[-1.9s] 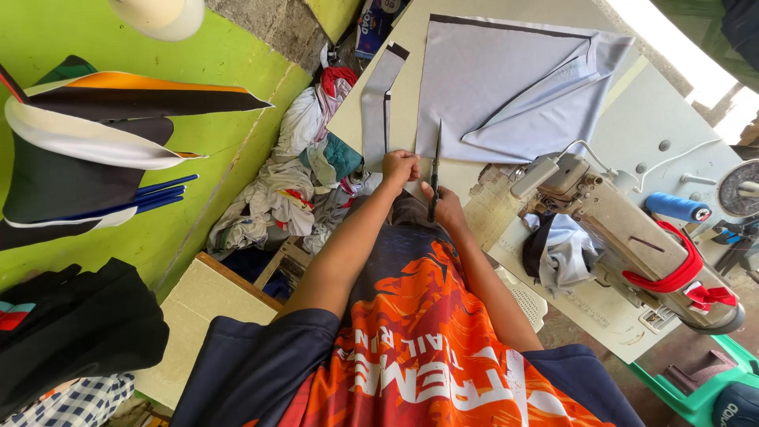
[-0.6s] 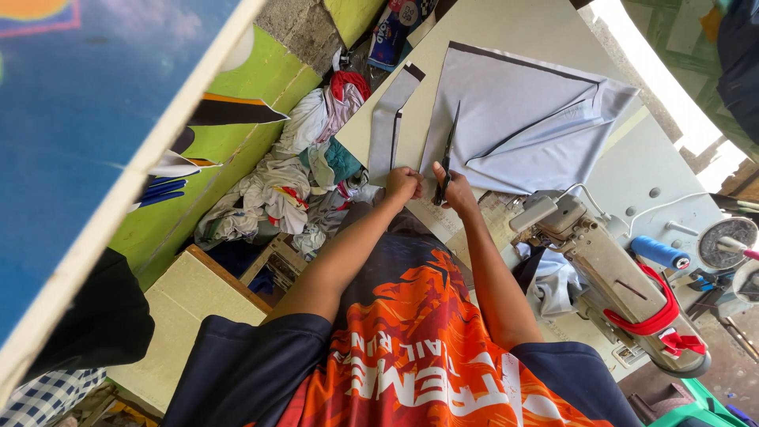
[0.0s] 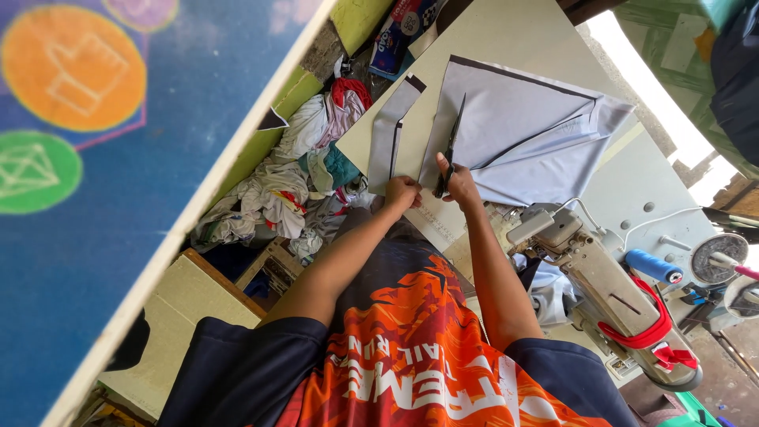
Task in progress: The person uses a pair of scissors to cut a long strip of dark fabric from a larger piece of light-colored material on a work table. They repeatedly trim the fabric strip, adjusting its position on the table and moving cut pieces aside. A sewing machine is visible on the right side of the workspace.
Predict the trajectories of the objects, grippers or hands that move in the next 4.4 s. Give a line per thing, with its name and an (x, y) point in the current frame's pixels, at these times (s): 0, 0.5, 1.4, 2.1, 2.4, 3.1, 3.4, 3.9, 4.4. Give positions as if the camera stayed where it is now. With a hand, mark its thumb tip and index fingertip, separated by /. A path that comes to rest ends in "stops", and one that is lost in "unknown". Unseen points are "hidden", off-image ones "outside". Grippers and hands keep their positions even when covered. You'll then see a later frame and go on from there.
black-handled scissors: (451, 149) (452, 138) (455, 116) (458, 116) (469, 141) (462, 247) (449, 252) (436, 245) (437, 240)
large pale blue fabric piece: (522, 134) (523, 132) (523, 130) (524, 134) (540, 147) (540, 153) (518, 155) stops
pale fabric strip with dark end: hidden hidden hidden hidden (444, 104) (411, 113) stops
left hand: (420, 187)/(422, 188) (420, 185)/(421, 186) (417, 186)/(420, 188) (418, 189)/(420, 190) (415, 147)/(416, 145) (439, 205)/(455, 191) (413, 206)/(429, 194) (422, 190)/(421, 199) (422, 194)/(420, 195)
right hand: (433, 151)/(437, 177) (438, 140)/(442, 167) (440, 112)/(444, 144) (444, 108)/(448, 139) (458, 144)/(452, 173) (449, 257)/(450, 271) (441, 263)/(442, 278) (433, 251)/(426, 265) (421, 245)/(424, 259)

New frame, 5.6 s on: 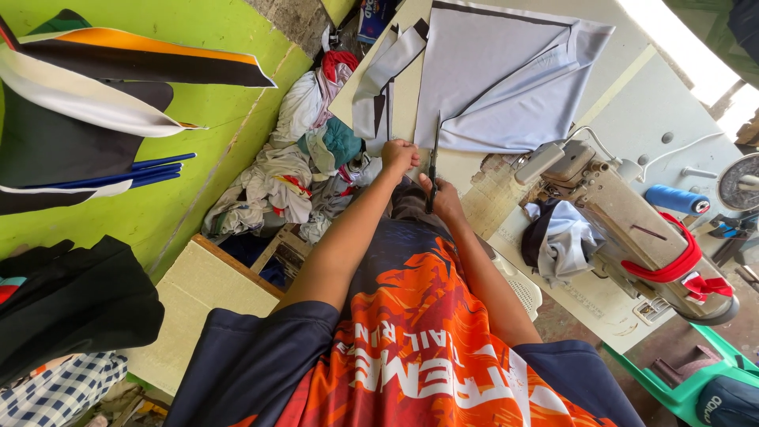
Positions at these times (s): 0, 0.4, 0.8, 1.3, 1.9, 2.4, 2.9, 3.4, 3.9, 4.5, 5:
black-handled scissors: (433, 170) (431, 170) (434, 143) (432, 141) (434, 121) (437, 101) (439, 81) (438, 70) (438, 64) (443, 44) (457, 71)
left hand: (417, 146)/(418, 148) (416, 147)/(417, 148) (416, 146)/(417, 148) (416, 148)/(418, 148) (414, 148)/(417, 147) (414, 147)/(415, 146) (412, 148)/(414, 147) (411, 147)/(413, 148) (410, 147)/(413, 148) (410, 148)/(412, 149) (408, 70)/(408, 68)
right hand: (420, 174)/(426, 193) (416, 177)/(422, 194) (417, 147)/(424, 167) (417, 146)/(425, 170) (418, 126)/(428, 150) (421, 104)/(430, 132) (421, 79)/(430, 112) (419, 63)/(432, 99) (420, 60)/(433, 96) (427, 38)/(439, 78) (445, 72)/(446, 106)

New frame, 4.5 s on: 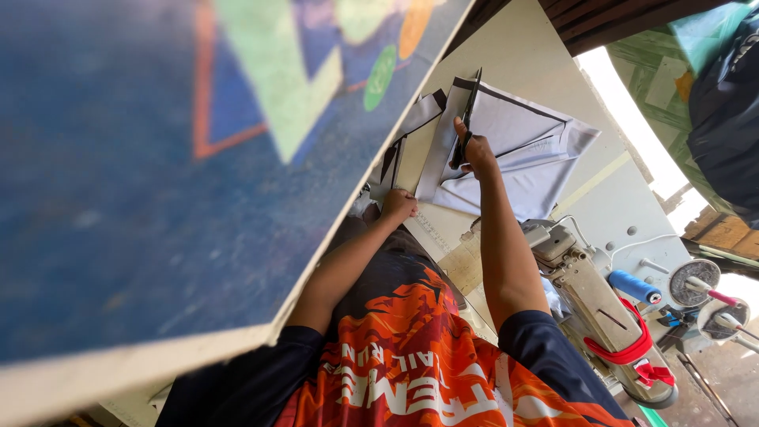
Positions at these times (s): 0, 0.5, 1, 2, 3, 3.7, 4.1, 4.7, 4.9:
black-handled scissors: (466, 123) (476, 150) (464, 242) (486, 269) (475, 252) (432, 245) (431, 237) stops
large pale blue fabric piece: (510, 152) (523, 165) (523, 165) (516, 158) (524, 164) (502, 164) stops
pale fabric strip with dark end: hidden (447, 120) (404, 128) stops
left hand: (415, 201)/(417, 201) (434, 142)/(433, 139) (394, 202)/(394, 188) (446, 175)/(446, 175) (433, 209)/(445, 199) (420, 193)/(418, 202) (422, 198)/(419, 203) stops
right hand: (454, 116)/(456, 150) (466, 150)/(460, 177) (444, 264)/(450, 265) (475, 298)/(485, 286) (462, 280)/(463, 279) (422, 256)/(418, 267) (419, 246)/(416, 257) stops

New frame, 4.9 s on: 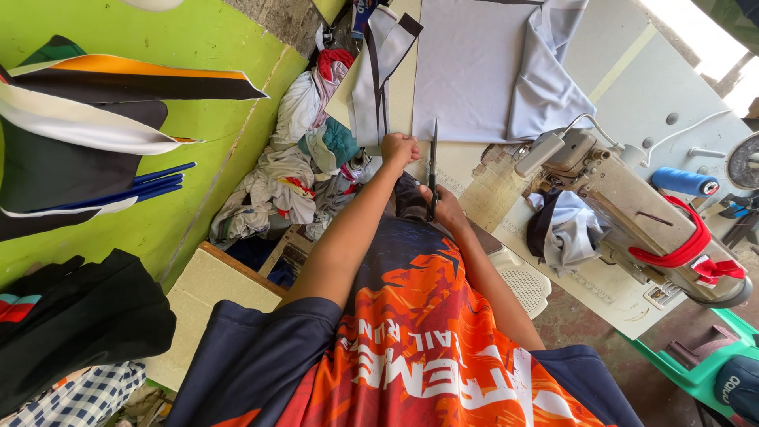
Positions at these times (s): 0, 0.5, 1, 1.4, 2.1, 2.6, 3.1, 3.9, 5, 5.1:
black-handled scissors: (433, 171) (430, 175) (432, 151) (430, 153) (430, 128) (429, 128) (431, 105) (431, 93) (433, 73) (431, 70)
right hand: (419, 185)/(427, 200) (416, 185)/(422, 202) (416, 163)/(425, 181) (415, 165)/(425, 185) (414, 136)/(423, 160) (412, 134)/(423, 158) (417, 110)/(424, 138) (413, 97)/(425, 127) (415, 78)/(429, 107) (413, 74)/(426, 107)

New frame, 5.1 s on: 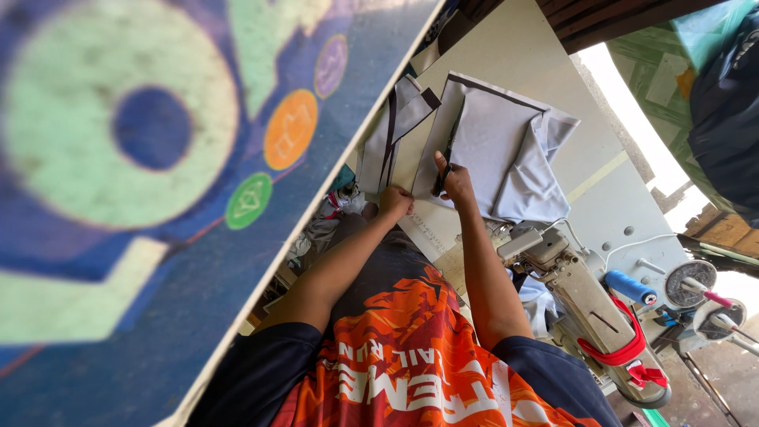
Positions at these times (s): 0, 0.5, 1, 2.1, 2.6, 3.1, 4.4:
black-handled scissors: (448, 149) (449, 144) (455, 129) (452, 196) (459, 265) (464, 255) (444, 242)
large pale blue fabric piece: (495, 149) (496, 150) (499, 148) (508, 158) stops
pale fabric strip with dark end: hidden hidden hidden (431, 142) (421, 159) stops
small white gooseneck lamp: (519, 243) (519, 243) (519, 243) (519, 243) (519, 243) (589, 252) (594, 277)
left hand: (413, 197)/(414, 197) (412, 198)/(414, 198) (412, 199)/(414, 200) (399, 203)/(394, 207) (500, 223)/(495, 219) (614, 281)/(594, 242) (435, 199)/(433, 205)
right hand: (432, 149)/(436, 178) (433, 141)/(437, 169) (443, 124)/(442, 155) (440, 205)/(435, 225) (446, 269)/(447, 284) (447, 288)/(445, 292) (432, 252)/(430, 260)

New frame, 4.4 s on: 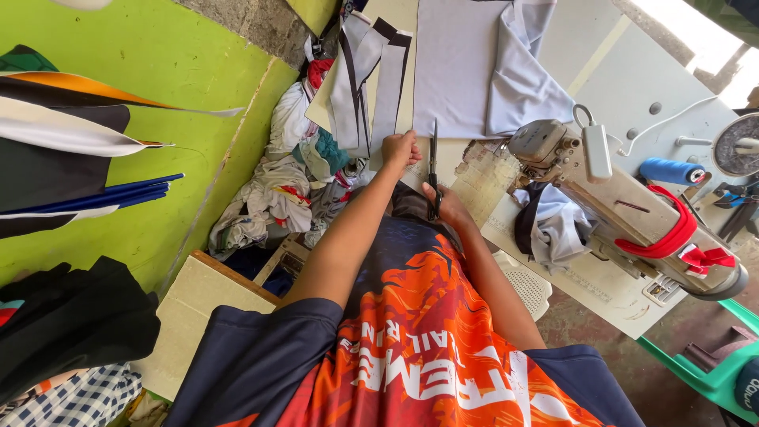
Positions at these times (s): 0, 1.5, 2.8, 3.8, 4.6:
black-handled scissors: (433, 172) (434, 155) (430, 138) (432, 97) (431, 75)
right hand: (420, 184)/(425, 197) (420, 166)/(429, 184) (414, 145)/(425, 169) (414, 102)/(427, 130) (413, 79)/(426, 111)

